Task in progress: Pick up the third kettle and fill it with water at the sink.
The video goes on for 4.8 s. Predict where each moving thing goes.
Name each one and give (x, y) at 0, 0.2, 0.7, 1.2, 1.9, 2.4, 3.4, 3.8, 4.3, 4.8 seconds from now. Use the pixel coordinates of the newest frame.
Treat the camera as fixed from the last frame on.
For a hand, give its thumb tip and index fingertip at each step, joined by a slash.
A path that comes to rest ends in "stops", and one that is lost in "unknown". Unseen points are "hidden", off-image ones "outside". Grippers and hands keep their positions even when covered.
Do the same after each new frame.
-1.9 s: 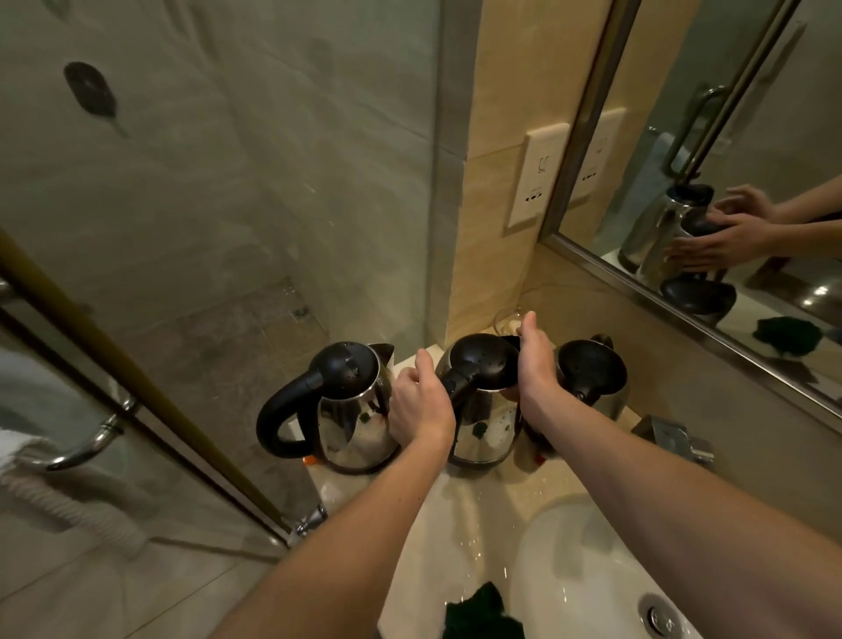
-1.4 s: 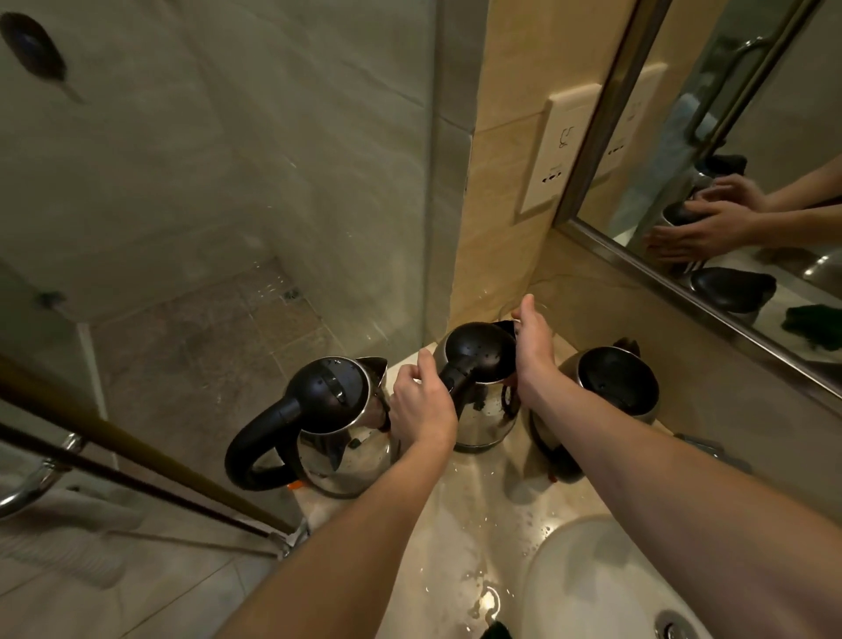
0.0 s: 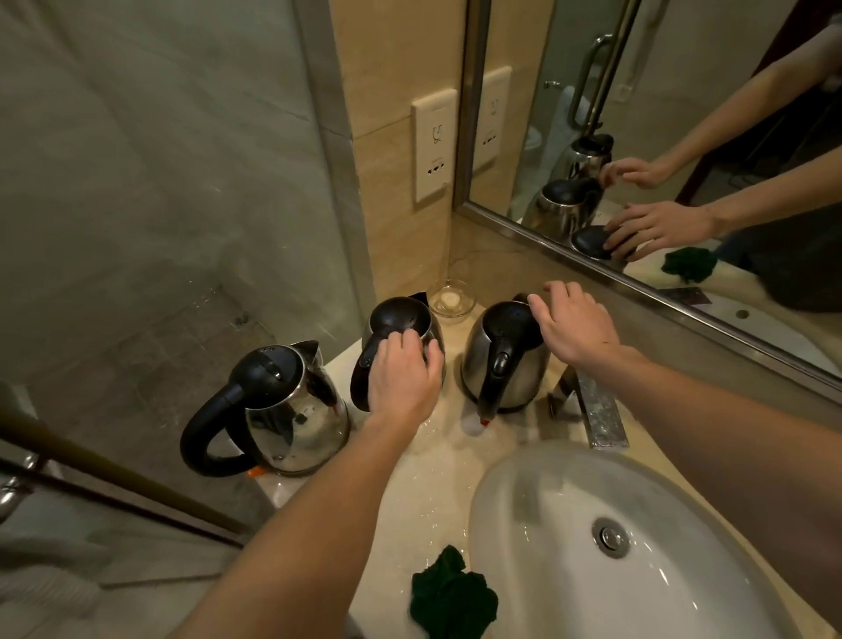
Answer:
brushed steel kettle with black lid: (505, 356) (505, 356) (505, 356) (511, 350) (496, 373) (493, 415) (517, 462) (533, 496) (564, 547) (586, 550)
left hand: (432, 339)/(421, 353) (465, 339)/(455, 366) (488, 337)/(490, 365) (492, 338)/(506, 372) (455, 324)/(469, 366) (444, 356)/(458, 400) (459, 388)/(474, 439) (451, 417)/(476, 472) (481, 454)/(504, 511) (481, 452)/(501, 489)
right hand: (531, 294)/(545, 285) (546, 294)/(559, 283) (561, 303)/(573, 291) (556, 307)/(567, 296) (574, 286)/(570, 301) (572, 313)/(538, 335) (588, 360)/(570, 372) (607, 387)/(585, 392) (660, 451)/(629, 449) (667, 459)/(637, 455)

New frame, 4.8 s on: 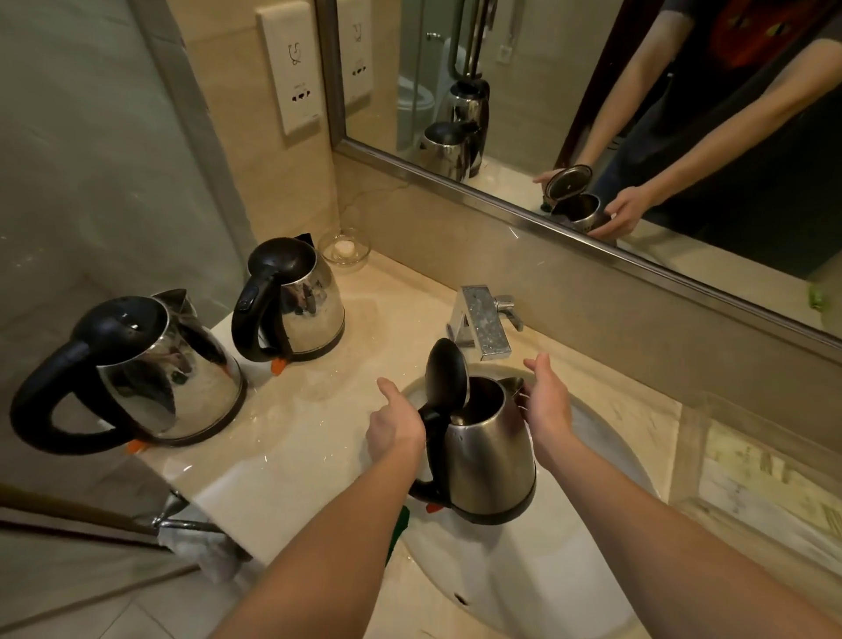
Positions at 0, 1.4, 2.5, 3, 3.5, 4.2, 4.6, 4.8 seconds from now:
brushed steel kettle with black lid: (482, 448) (490, 408) (486, 419) (482, 424) (480, 426) stops
left hand: (379, 377)/(406, 415) (408, 360)/(432, 390) (409, 367)/(433, 402) (407, 371)/(432, 408) (408, 371)/(429, 406) stops
right hand: (541, 355)/(520, 361) (538, 315)/(511, 318) (536, 334)/(516, 344) (535, 342)/(517, 353) (531, 347)/(514, 358) (528, 362)/(517, 364) (529, 361)/(513, 367) (528, 359)/(509, 367)

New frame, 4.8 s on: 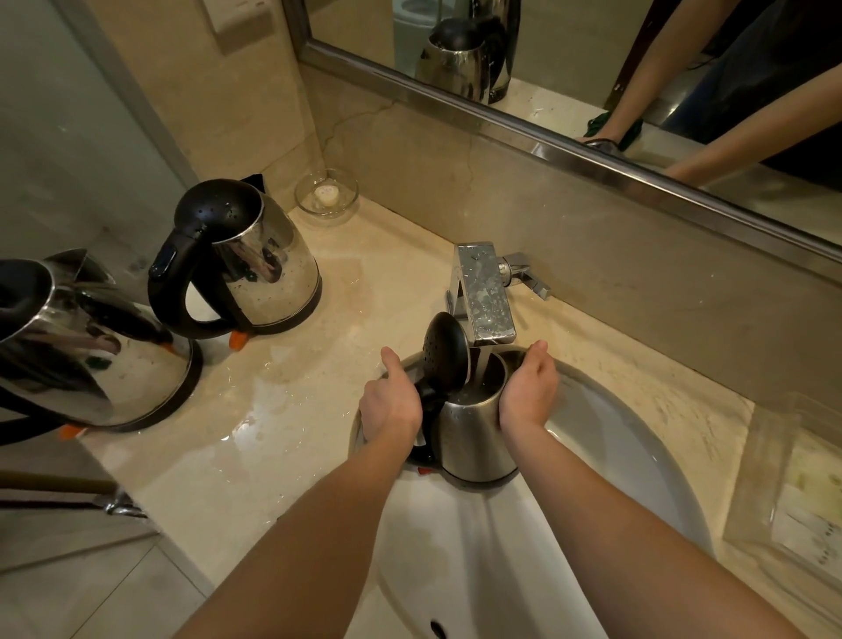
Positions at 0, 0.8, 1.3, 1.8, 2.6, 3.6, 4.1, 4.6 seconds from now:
right hand: (543, 341)/(520, 348) (546, 343)/(518, 352) (547, 345)/(515, 367) stops

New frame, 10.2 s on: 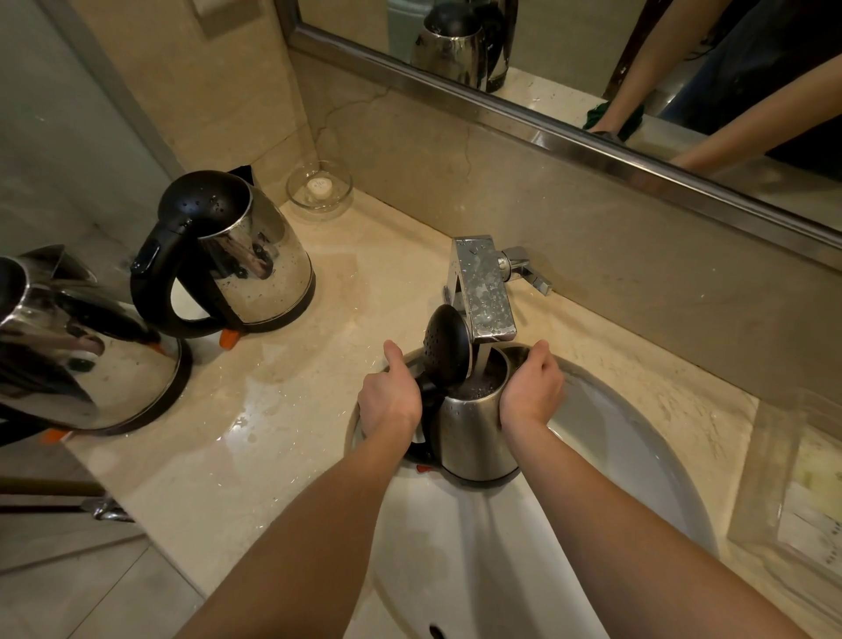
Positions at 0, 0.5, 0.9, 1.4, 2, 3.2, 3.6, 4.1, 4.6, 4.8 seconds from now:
brushed steel kettle with black lid: (470, 419) (470, 419) (469, 420) (469, 419) (472, 423) (476, 424) (476, 424) (476, 424) (480, 434) (470, 445)
left hand: (385, 344)/(412, 383) (384, 344)/(412, 383) (384, 345)/(411, 383) (383, 346)/(410, 384) (383, 347)/(409, 387) (384, 347)/(410, 388) (384, 347)/(410, 388) (384, 347)/(409, 388) (398, 360)/(424, 401) (396, 370)/(419, 408)
right hand: (548, 344)/(519, 369) (548, 344)/(520, 368) (548, 346)/(521, 369) (548, 346)/(521, 370) (549, 348)/(520, 362) (569, 291)/(540, 288) (562, 295)/(540, 320) (563, 326)/(546, 326) (550, 342)/(535, 345) (548, 353)/(529, 358)

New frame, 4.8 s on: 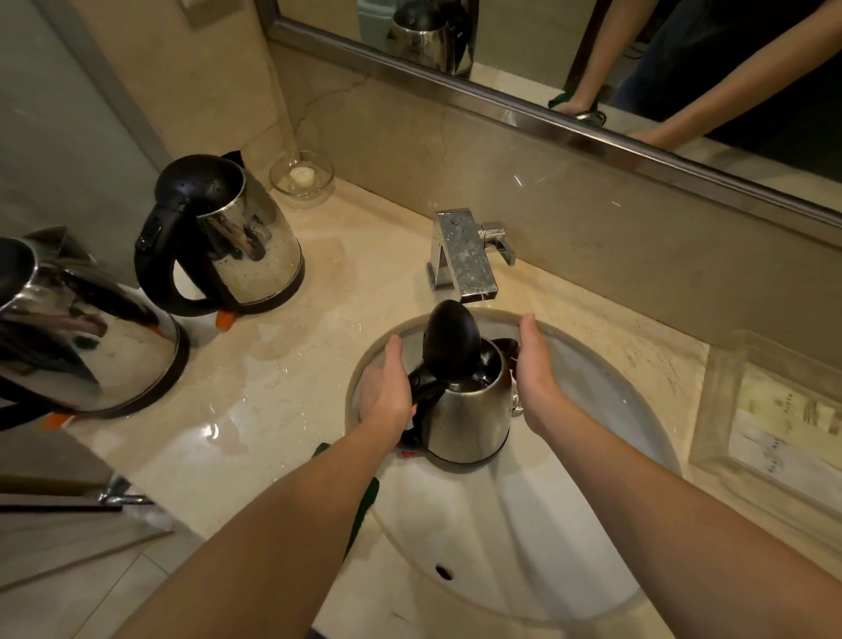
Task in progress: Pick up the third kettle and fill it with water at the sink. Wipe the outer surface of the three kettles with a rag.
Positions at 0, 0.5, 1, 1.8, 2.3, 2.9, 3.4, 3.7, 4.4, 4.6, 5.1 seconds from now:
brushed steel kettle with black lid: (462, 401) (450, 419) (417, 384) (217, 379) (180, 399) (124, 418) (101, 438) (122, 420) (137, 392) stops
dark green rag: (362, 498) (362, 498) (362, 498) (362, 498) (362, 498) (362, 498) (362, 498) (342, 489) (281, 414) (274, 435) (287, 435)
left hand: (390, 335)/(413, 371) (368, 343)/(389, 378) (295, 307)/(335, 363) (9, 333)/(89, 357) (11, 374)/(47, 413) (27, 370)/(132, 404) (0, 381)/(105, 426) (39, 370)/(122, 419) (90, 366)/(125, 409) (81, 364)/(124, 404) (90, 369)/(123, 407)
right hand: (527, 310)/(509, 321) (516, 277)/(518, 281) (492, 234)/(493, 269) (277, 234)/(296, 250) (239, 252)/(267, 264) (287, 308)/(304, 326) (308, 431)/(325, 461) (306, 435)/(332, 469) (257, 421)/(227, 420) (227, 424)/(227, 418) (243, 414)/(240, 411)

